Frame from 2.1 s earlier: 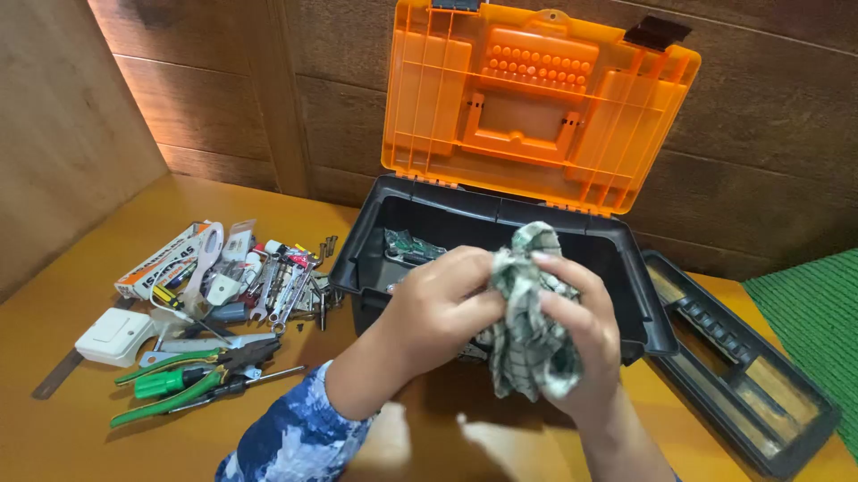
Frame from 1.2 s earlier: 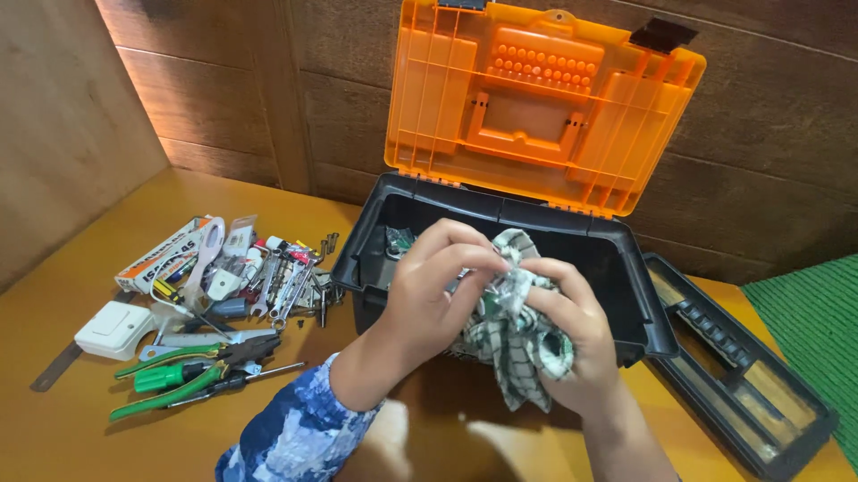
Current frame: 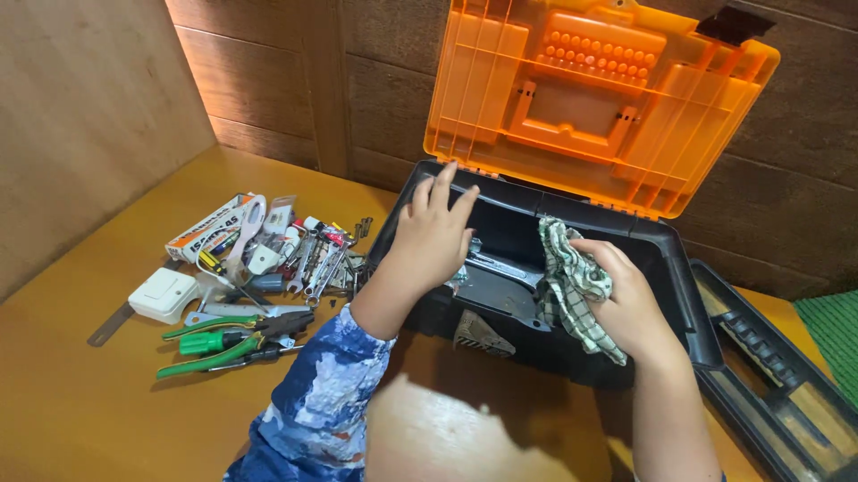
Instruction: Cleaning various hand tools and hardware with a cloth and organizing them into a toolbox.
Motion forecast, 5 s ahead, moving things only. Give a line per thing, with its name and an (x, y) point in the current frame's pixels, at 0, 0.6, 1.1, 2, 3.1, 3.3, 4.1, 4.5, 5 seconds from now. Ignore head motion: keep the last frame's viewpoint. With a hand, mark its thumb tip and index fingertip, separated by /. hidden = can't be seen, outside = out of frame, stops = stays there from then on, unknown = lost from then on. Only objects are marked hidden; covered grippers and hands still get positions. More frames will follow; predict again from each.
green and white checkered cloth: (574, 288) (572, 289) (570, 287) (596, 266) (570, 288) (583, 280) (571, 293) (567, 299) (564, 291)
white two-pin plug adapter: (263, 260) hidden hidden (502, 213) (528, 249) (533, 255) hidden hidden hidden
left hand: (468, 231)/(472, 189) (319, 224)/(290, 184) (278, 260)/(264, 238) (479, 195)/(491, 167) (544, 258)/(556, 225) (503, 241)/(513, 203) (564, 330)/(607, 236) (556, 310)/(571, 214) (534, 246)/(558, 207)
right hand: (598, 297)/(566, 244) (594, 299)/(566, 247) (591, 296)/(563, 245) (615, 261)/(614, 220) (544, 290)/(611, 232) (588, 278)/(629, 237) (528, 312)/(610, 233) (542, 303)/(551, 265) (545, 299)/(562, 266)

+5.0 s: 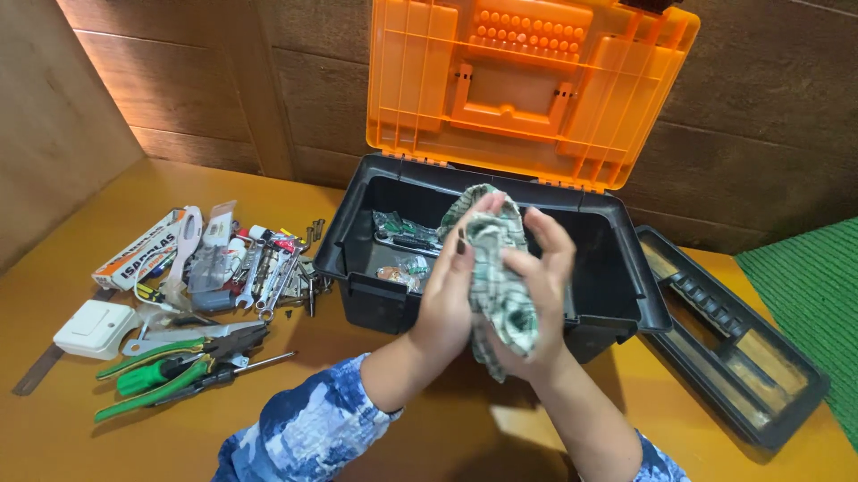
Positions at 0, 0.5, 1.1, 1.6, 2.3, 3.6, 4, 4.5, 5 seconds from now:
left hand: (466, 236)/(490, 192) (436, 248)/(495, 199) (459, 267)/(531, 211) (468, 279)/(530, 210) (476, 288)/(539, 219) (468, 276)/(533, 216) stops
right hand: (480, 290)/(495, 253) (467, 298)/(497, 242) (483, 290)/(498, 259) (488, 275)/(493, 265) (493, 280)/(500, 269) (486, 271)/(492, 263) (491, 269)/(491, 265) (480, 275)/(487, 267) (462, 283)/(489, 253)

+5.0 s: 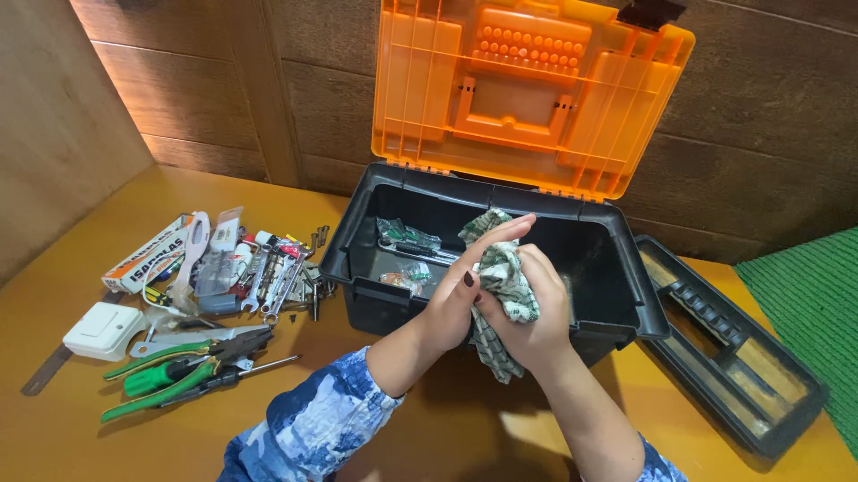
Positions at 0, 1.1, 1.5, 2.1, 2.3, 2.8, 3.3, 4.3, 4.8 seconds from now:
green and white checkered cloth: (501, 285) (507, 289) (547, 268) (544, 293) (495, 304) (517, 307) (548, 286) (539, 284) (540, 284)
white two-pin plug adapter: hidden (482, 272) (429, 222) (444, 236) (467, 263) (437, 259) (386, 189) hidden hidden
left hand: (470, 272)/(530, 220) (523, 274)/(530, 231) (452, 214)/(450, 174) (478, 233)/(456, 218) (501, 260)/(510, 212) (440, 253)/(448, 168) (373, 184)/(337, 116) (438, 268)/(442, 277) (383, 216)/(371, 186)
right hand: (464, 286)/(490, 256) (498, 268)/(490, 262) (588, 261)/(575, 245) (611, 332)/(599, 263) (456, 313)/(508, 224) (513, 327)/(507, 245) (525, 287)/(539, 231) (525, 269)/(528, 227) (529, 267)/(529, 229)

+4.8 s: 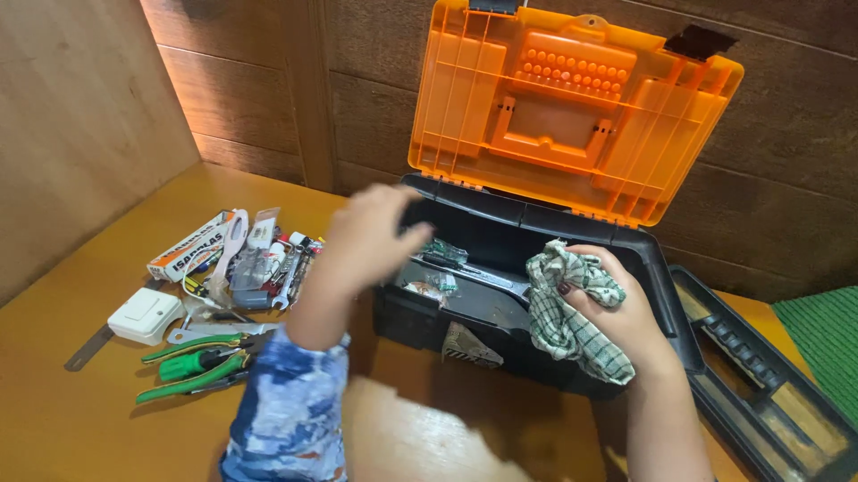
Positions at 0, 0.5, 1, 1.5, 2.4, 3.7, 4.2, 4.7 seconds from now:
green and white checkered cloth: (572, 308) (571, 308) (570, 308) (572, 305) (569, 308) (564, 288) (579, 286) (573, 278)
pale pink paddle-shaped file: (231, 250) (239, 217) (270, 222) (291, 152) hidden (566, 258) (485, 218) (526, 233)
left hand: (424, 229)/(414, 199) (264, 233)/(236, 219) (250, 237)/(242, 224) (283, 170)/(294, 143) (529, 291)/(553, 266) (524, 300)/(520, 269) (484, 249)/(457, 235) (490, 265)/(492, 259)
right hand: (562, 290)/(564, 253) (560, 292)/(562, 252) (563, 289)/(565, 252) (566, 281)/(568, 251) (562, 294)/(566, 266) (566, 283)/(572, 275) (575, 281)/(602, 262) (559, 293)/(602, 265)

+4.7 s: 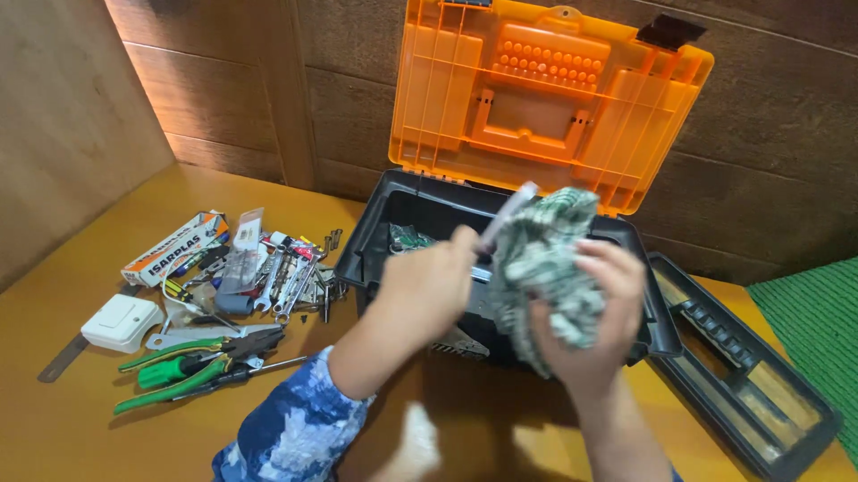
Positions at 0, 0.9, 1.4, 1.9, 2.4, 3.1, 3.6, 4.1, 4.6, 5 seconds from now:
green and white checkered cloth: (547, 268) (551, 279) (554, 280) (560, 278) (556, 276) (544, 275) (546, 273) (585, 264) (562, 269) (607, 269)
pale pink paddle-shaped file: (499, 225) (531, 265) (528, 272) (525, 275) (520, 274) (527, 257) (530, 253) (530, 280) (519, 281) (490, 215)
left hand: (466, 258)/(469, 252) (489, 302)/(493, 289) (496, 303)/(495, 293) (489, 303)/(492, 295) (489, 296)/(489, 293) (485, 292)/(484, 289) (484, 290)/(486, 288) (497, 304)/(498, 298) (495, 300)/(493, 294) (480, 245)/(499, 230)
right hand: (534, 283)/(574, 253) (540, 284)/(557, 260) (549, 278)/(564, 254) (551, 269)/(565, 253) (552, 273)/(560, 252) (532, 288)/(539, 265) (534, 275)/(541, 261) (573, 266)/(584, 248) (552, 274)/(563, 254) (599, 270)/(621, 253)

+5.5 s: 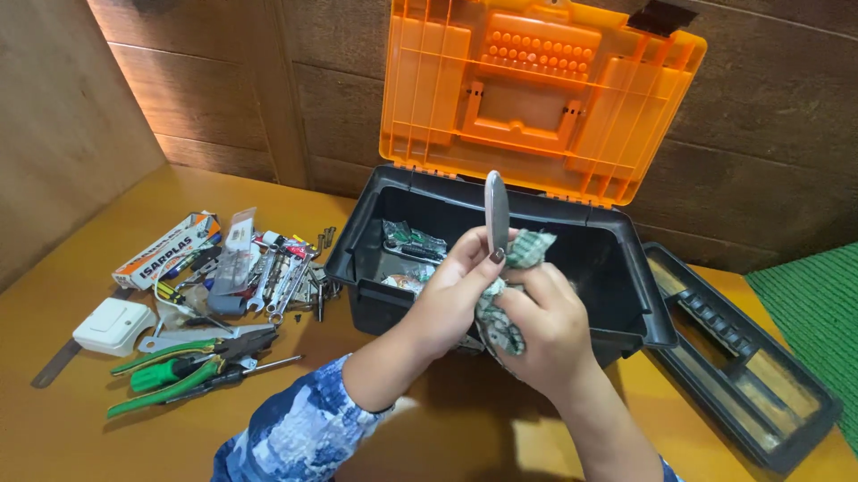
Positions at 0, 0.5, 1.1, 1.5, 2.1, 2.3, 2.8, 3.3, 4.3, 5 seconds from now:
green and white checkered cloth: (509, 297) (556, 297) (555, 275) (555, 273) (549, 271) (549, 273) (549, 273) (555, 268) (549, 282) (559, 280)
pale pink paddle-shaped file: (496, 230) (474, 230) (476, 310) hidden hidden hidden hidden hidden hidden hidden
clear drill bit package with yellow label: (236, 250) (236, 250) (236, 250) (236, 250) (236, 250) (229, 238) (216, 218) (378, 156) (576, 230) (427, 189)
left hand: (501, 256)/(517, 230) (477, 239)/(501, 205) (486, 289)/(453, 309) (485, 286)/(464, 285) (258, 230)/(240, 222) (267, 245)/(240, 236) (245, 228)/(226, 207) (379, 176)/(369, 129) (542, 313)/(553, 228) (431, 203)/(427, 166)
right hand: (481, 306)/(489, 298) (551, 321)/(545, 283) (545, 272)/(546, 248) (546, 272)/(546, 248) (542, 271)/(539, 248) (540, 273)/(540, 250) (543, 271)/(541, 252) (537, 278)/(544, 252) (511, 299)/(541, 272) (556, 274)/(567, 257)

